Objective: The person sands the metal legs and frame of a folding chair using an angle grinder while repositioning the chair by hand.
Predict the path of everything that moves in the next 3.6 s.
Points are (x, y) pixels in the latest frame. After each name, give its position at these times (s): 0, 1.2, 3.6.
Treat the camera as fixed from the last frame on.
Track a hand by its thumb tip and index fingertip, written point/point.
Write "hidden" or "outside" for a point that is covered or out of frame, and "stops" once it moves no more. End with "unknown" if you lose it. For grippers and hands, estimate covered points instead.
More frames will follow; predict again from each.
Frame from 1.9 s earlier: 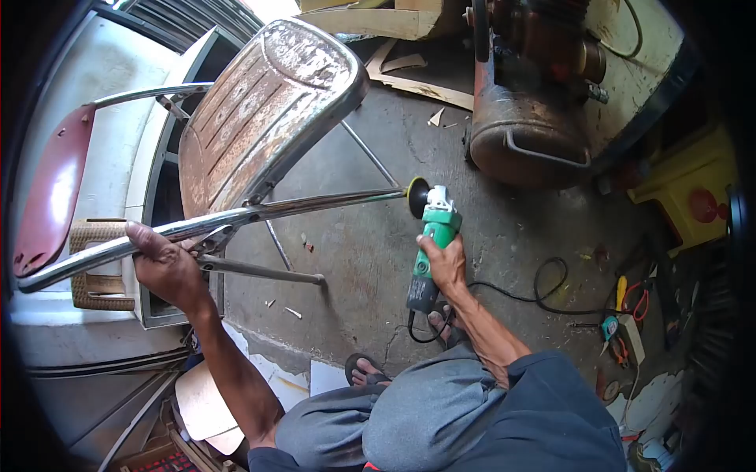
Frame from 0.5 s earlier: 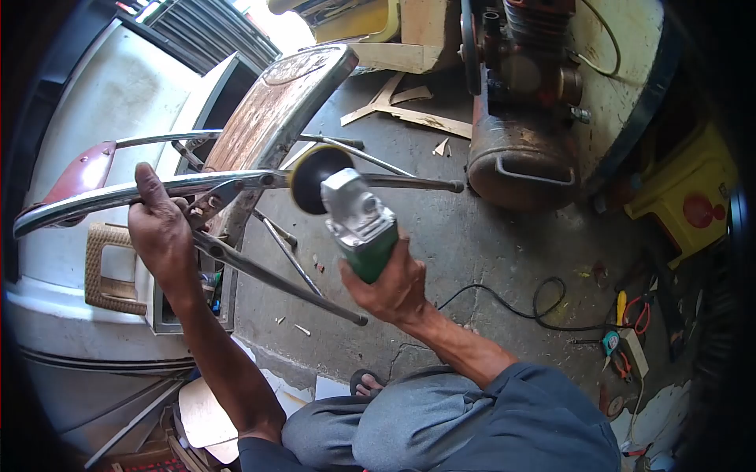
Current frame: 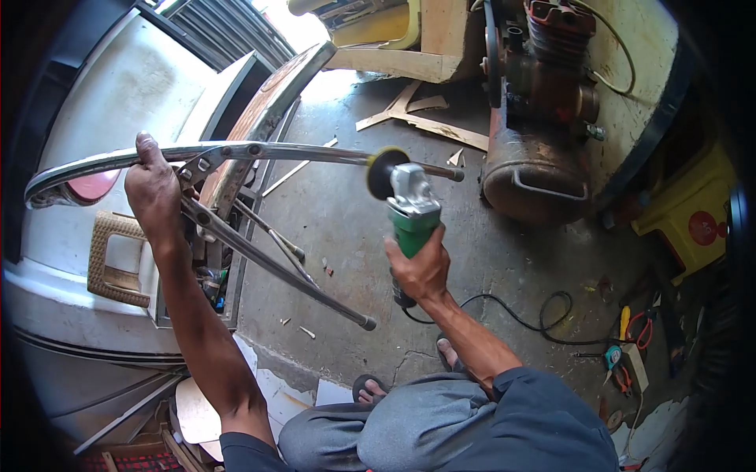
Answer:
rusty metal folding chair: (239, 159) (200, 165) hidden
green angle grinder: (412, 224) (332, 174) hidden
left hand: (145, 131)/(175, 169) (143, 110)/(163, 139) unknown
right hand: (390, 241)/(424, 223) (340, 192)/(353, 145) unknown

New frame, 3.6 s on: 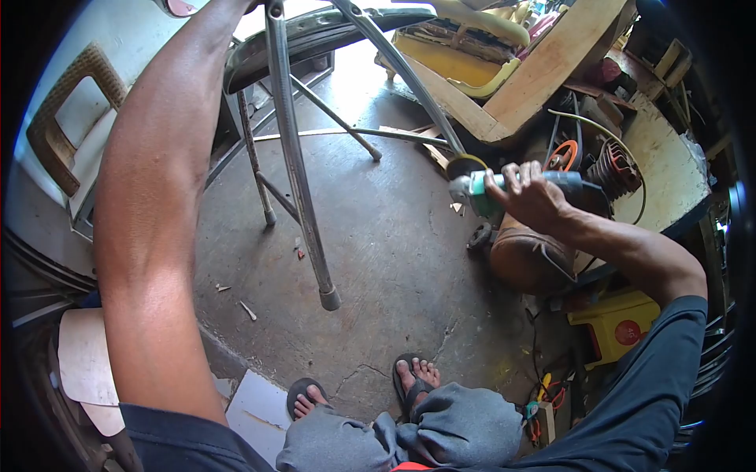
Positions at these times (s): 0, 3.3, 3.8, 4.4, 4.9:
green angle grinder: hidden hidden hidden (499, 169) (530, 243)

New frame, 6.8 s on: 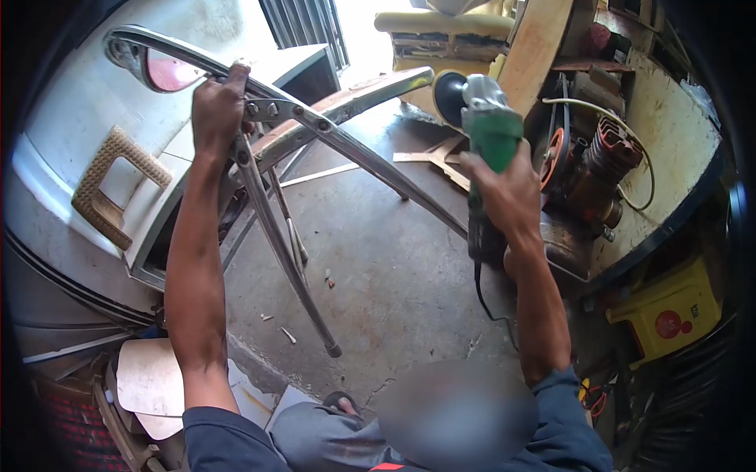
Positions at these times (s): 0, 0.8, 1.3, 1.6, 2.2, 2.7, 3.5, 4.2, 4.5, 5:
rusty metal folding chair: (289, 136) (295, 208) (272, 230) (265, 228) (265, 227) (263, 224) (257, 222) (261, 223) (262, 222) (262, 229)
green angle grinder: (490, 147) (444, 286) (410, 301) (384, 319) (382, 311) (381, 311) (403, 246) (393, 240) (387, 230) (378, 226)
left hand: (245, 59)/(249, 101) (167, 188)/(174, 186) (142, 248)/(153, 254) stops
right hand: (468, 161)/(501, 154) (433, 299)/(458, 278) (399, 312)/(417, 299) (376, 329)/(394, 312) (370, 314)/(389, 299) (374, 306)/(381, 301) (403, 236)/(392, 247) (387, 239)/(396, 238) (391, 249)/(402, 230) (392, 242)/(394, 226)

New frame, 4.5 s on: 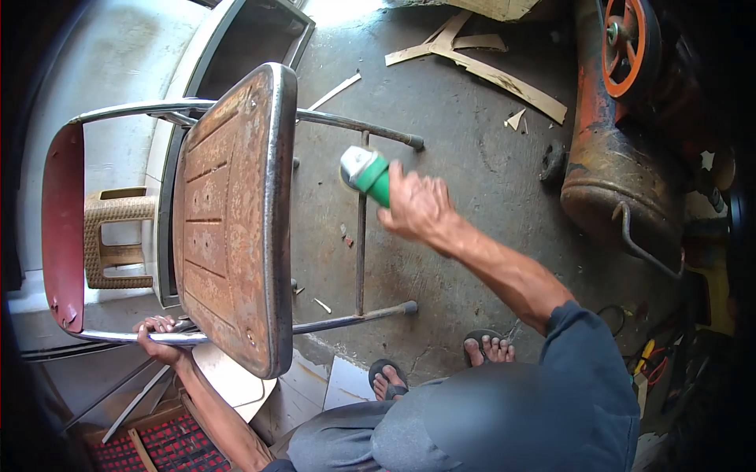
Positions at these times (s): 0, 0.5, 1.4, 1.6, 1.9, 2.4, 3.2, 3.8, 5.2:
rusty metal folding chair: (236, 222) (236, 233) (237, 236) (236, 235) (236, 234) (235, 236) (234, 241) (232, 242) (248, 221)
green angle grinder: (380, 183) (363, 185) (426, 319) (434, 316) (432, 319) (427, 320) (446, 302) (440, 311) (424, 318)
right hand: (390, 210)/(403, 175) (387, 203)/(387, 176) (416, 334)/(433, 306) (420, 333)/(438, 307) (421, 339)/(442, 308) (419, 339)/(440, 310) (429, 306)/(438, 303) (421, 315)/(433, 311) (413, 343)/(427, 297)

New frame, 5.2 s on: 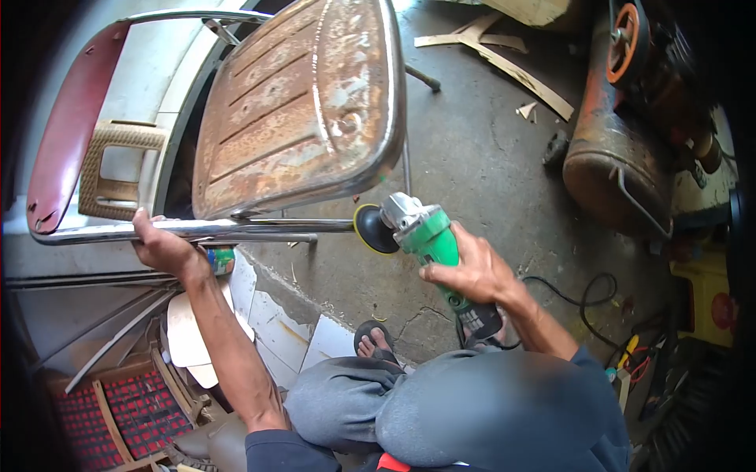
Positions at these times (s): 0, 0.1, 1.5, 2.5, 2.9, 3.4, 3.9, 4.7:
rusty metal folding chair: (283, 130) (284, 132) (274, 159) (263, 190) (261, 180) (263, 184) (249, 153) (207, 175)
green angle grinder: (437, 250) (431, 240) (412, 204) (417, 222) (476, 244) (472, 256) (535, 277) (549, 279)
left hand: (136, 212)/(149, 219) (137, 213)/(149, 220) (135, 232)/(139, 227) (256, 268)/(255, 256) (261, 267)/(272, 260) (394, 307)/(389, 297) (381, 278)/(374, 278) (454, 300)/(441, 297)
right hand: (427, 271)/(439, 235) (420, 256)/(426, 222) (362, 206)/(370, 210) (405, 234)/(411, 219) (471, 246)/(470, 244) (471, 258)/(469, 255) (535, 279)/(527, 271) (552, 280)/(536, 279)

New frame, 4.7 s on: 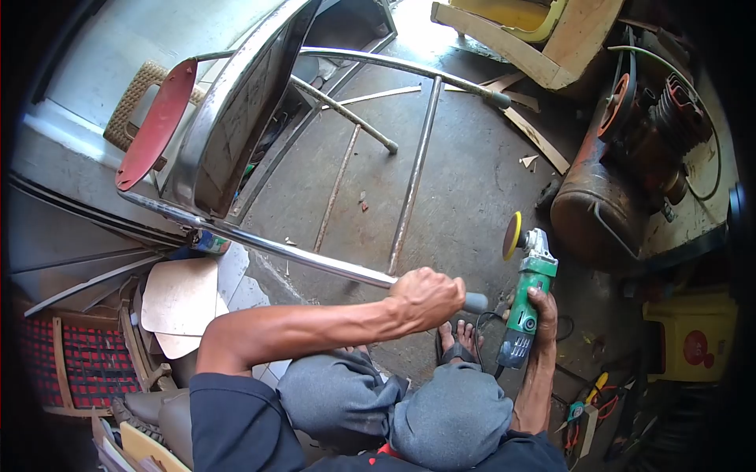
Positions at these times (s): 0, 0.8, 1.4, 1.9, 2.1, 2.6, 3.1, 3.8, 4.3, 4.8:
rusty metal folding chair: (260, 136) (296, 158) (337, 177) (336, 181) (361, 189) (353, 221) (323, 235) (285, 267) (291, 253) (338, 221)
green angle grinder: (530, 289) (521, 267) (537, 266) (519, 328) (463, 292) (483, 260) (449, 307) (433, 284) (429, 289) (462, 293)
left hand: (447, 294)/(436, 291) (561, 300)/(553, 295) (490, 296)/(484, 281) (474, 300)/(472, 289) (466, 341)/(464, 325) (421, 400)/(422, 383) (427, 401)/(425, 391) (428, 406)/(428, 399) (428, 405)/(427, 399) (433, 403)/(426, 391)
right hand: (534, 288)/(519, 291) (531, 291)/(519, 285) (531, 280)/(530, 264) (483, 300)/(494, 268) (469, 323)/(482, 290) (486, 285)/(498, 255) (466, 327)/(467, 292) (451, 307)/(452, 281) (451, 300)/(456, 287) (466, 309)/(481, 280)

